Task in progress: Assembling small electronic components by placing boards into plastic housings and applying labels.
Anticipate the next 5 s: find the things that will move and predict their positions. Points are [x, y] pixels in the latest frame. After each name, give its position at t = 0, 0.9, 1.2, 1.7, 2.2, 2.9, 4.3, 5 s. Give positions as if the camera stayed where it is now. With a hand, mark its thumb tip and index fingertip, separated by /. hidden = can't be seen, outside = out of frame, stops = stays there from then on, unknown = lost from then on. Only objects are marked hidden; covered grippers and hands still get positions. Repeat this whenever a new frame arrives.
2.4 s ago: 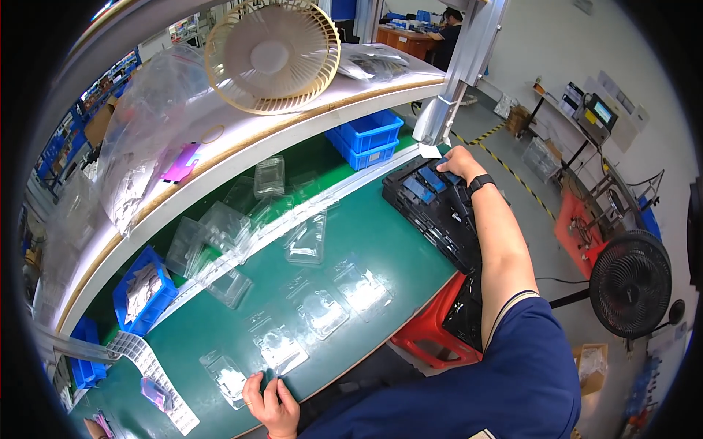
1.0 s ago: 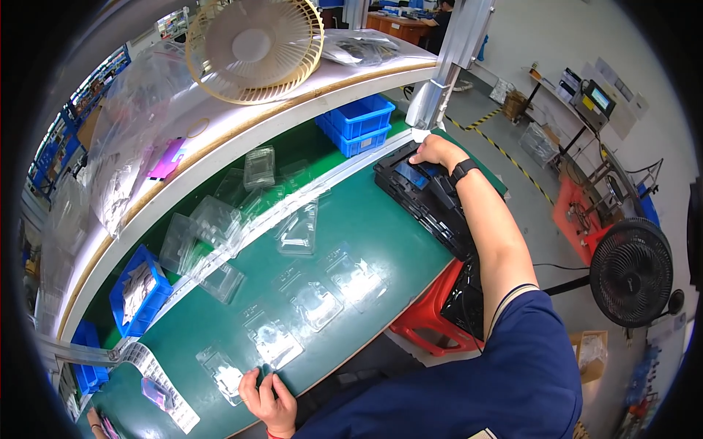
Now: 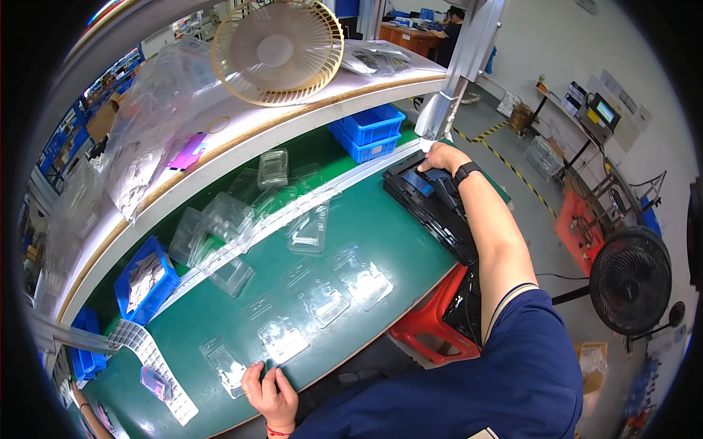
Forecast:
black plastic tray: [434, 206] [434, 206] [434, 206] [434, 206] [434, 206] [434, 206] [445, 195] [518, 285]
blue rectangular board: hidden hidden hidden hidden hidden [441, 162] [277, 356] [250, 374]
blue rectangular board: hidden hidden hidden hidden [298, 345] [251, 378] [271, 358] [245, 376]
blue rectangular board: hidden hidden hidden hidden hidden hidden [266, 359] [240, 378]
blue rectangular board: [418, 182] [418, 189] [418, 188] [419, 200] hidden hidden [260, 360] [235, 379]
left hand: [276, 375]/[273, 373] [274, 374]/[271, 373] [275, 374]/[272, 372] [306, 365]/[299, 353] [307, 351]/[311, 333] [255, 381]/[248, 358] [277, 365]/[276, 342] [255, 388]/[240, 359]
right hand: [420, 172]/[428, 160] [402, 190]/[413, 171] [403, 190]/[412, 170] [406, 187]/[412, 178] [409, 186]/[415, 177] [446, 172]/[450, 165] [445, 231]/[456, 216] [496, 281]/[506, 283]

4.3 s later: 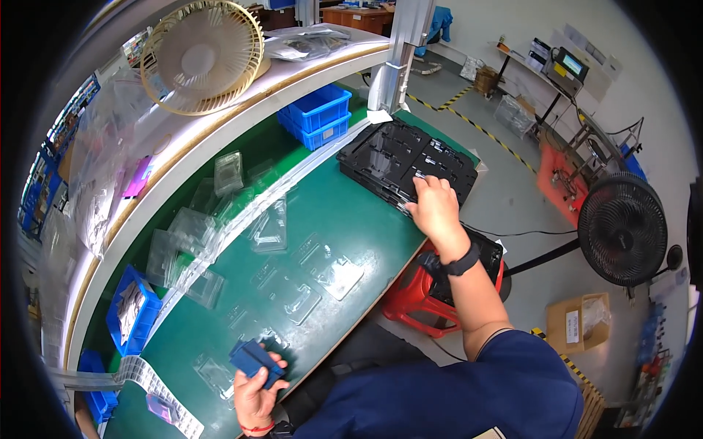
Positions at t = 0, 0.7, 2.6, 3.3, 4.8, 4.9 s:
black plastic tray: [406, 167] [503, 247] hidden hidden hidden hidden
blue rectangular board: [261, 360] [241, 384] [268, 354] [226, 355] [220, 373] [220, 373]
blue rectangular board: [256, 363] [238, 384] [242, 370] [231, 405] [245, 326] [245, 326]
blue rectangular board: [252, 365] [232, 390] [243, 367] [237, 399] [269, 332] [271, 309]
blue rectangular board: [247, 367] [229, 390] [227, 381] [225, 418] [244, 354] [244, 347]
left hand: [262, 370]/[259, 347] [249, 395]/[230, 369] [253, 377]/[241, 361] [240, 415]/[226, 399] [258, 357]/[251, 338] [256, 352]/[250, 333]
right hand: [410, 204]/[418, 187] [478, 247]/[489, 247] [252, 363]/[252, 354] [216, 361]/[211, 347] [253, 342]/[258, 342] [262, 314]/[269, 315]

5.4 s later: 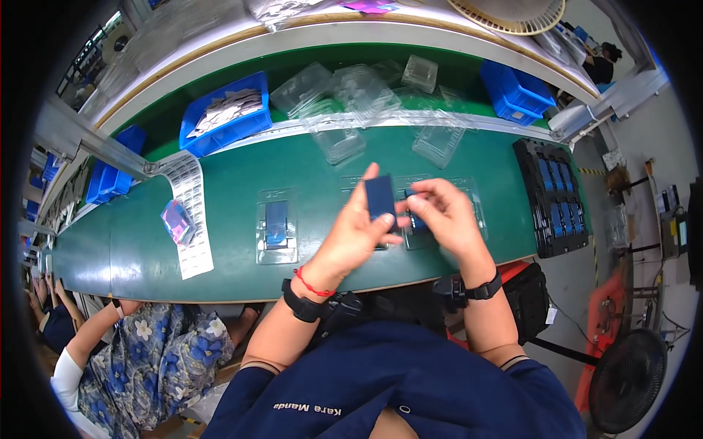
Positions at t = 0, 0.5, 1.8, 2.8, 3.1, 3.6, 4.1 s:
blue rectangular board: [380, 202] [459, 215] [370, 210] stops
bunch of white triangular pieces: hidden hidden hidden [214, 110] [205, 116] [247, 171] [204, 245]
left hand: [395, 217]/[374, 170] [406, 260]/[412, 226] [213, 124]/[229, 105] [203, 98]/[207, 97] [194, 106]/[195, 104] [238, 159]/[234, 150] [201, 242]/[194, 234]
right hand: [409, 202]/[415, 192] [464, 211]/[475, 211] [382, 234]/[388, 213] [382, 232]/[387, 211] [381, 232]/[386, 211] [277, 178]/[276, 167] [248, 216]/[245, 209]

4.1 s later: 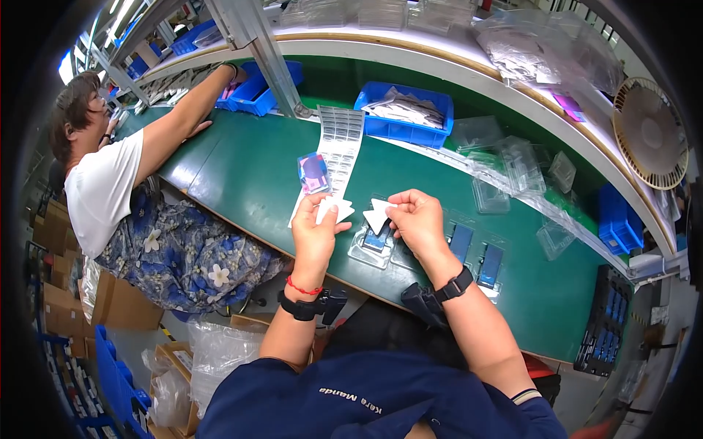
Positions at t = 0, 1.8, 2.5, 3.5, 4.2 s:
bunch of white triangular pieces: [335, 210] [339, 223] [411, 238] hidden hidden
white triangular piece: [375, 219] [313, 184] stops
white triangular piece: [382, 205] [399, 219] hidden [346, 192] [346, 192]
white triangular piece: hidden hidden [464, 242] [373, 213] [373, 213]
white label sheet: [335, 162] [335, 162] [335, 162] [335, 162] [319, 157]
stack of pink and blue cards: [313, 173] [313, 173] [313, 173] hidden [287, 169]
left hand: [335, 206]/[332, 194] [341, 219]/[336, 206] [413, 230]/[413, 226] [414, 113]/[414, 98] [313, 213]/[312, 192]
right hand: [389, 210]/[389, 202] [414, 227]/[410, 217] [463, 255]/[469, 254] [496, 279]/[508, 267] [477, 270]/[484, 258]

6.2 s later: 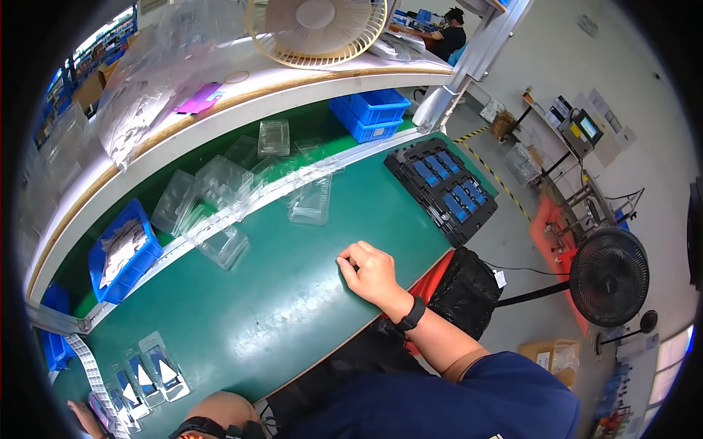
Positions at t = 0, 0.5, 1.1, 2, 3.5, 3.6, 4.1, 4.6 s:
clear plastic housing: [310, 200] [310, 200] [322, 180] [233, 236] [255, 253] [254, 254] [256, 256] [259, 257]
right hand: [344, 260]/[347, 261] [349, 261]/[352, 262] [297, 216]/[306, 206] [258, 267]/[260, 263] [251, 272]/[245, 219] [250, 273]/[244, 220] [254, 260]/[248, 220] [253, 264]/[248, 223]

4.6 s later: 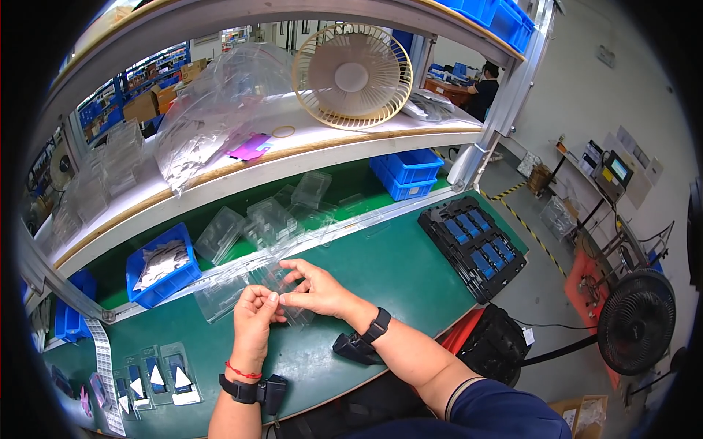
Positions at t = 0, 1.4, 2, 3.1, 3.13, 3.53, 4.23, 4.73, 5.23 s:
clear plastic housing: [288, 294] [293, 283] [370, 270] [403, 267] [403, 267] [403, 267] [403, 267] [403, 267] hidden
clear plastic housing: hidden [277, 294] [304, 304] [369, 295] stops
clear plastic housing: [222, 297] [222, 297] [222, 297] [270, 276] [273, 275] [281, 289] [277, 306] [291, 308] [308, 312]
left hand: [274, 294]/[271, 296] [280, 290]/[275, 295] [303, 305]/[301, 301] [284, 304]/[248, 267] [290, 305]/[256, 267] [268, 288]/[269, 286] [264, 287]/[270, 294] [248, 286]/[252, 297] [315, 334]/[312, 298]
right hand: [283, 301]/[282, 264] [292, 284]/[297, 255] [376, 262]/[381, 247] [277, 294]/[297, 258] [276, 289]/[298, 254] [280, 313]/[294, 258] [283, 304]/[296, 262] [286, 308]/[300, 272] [353, 227]/[366, 207]

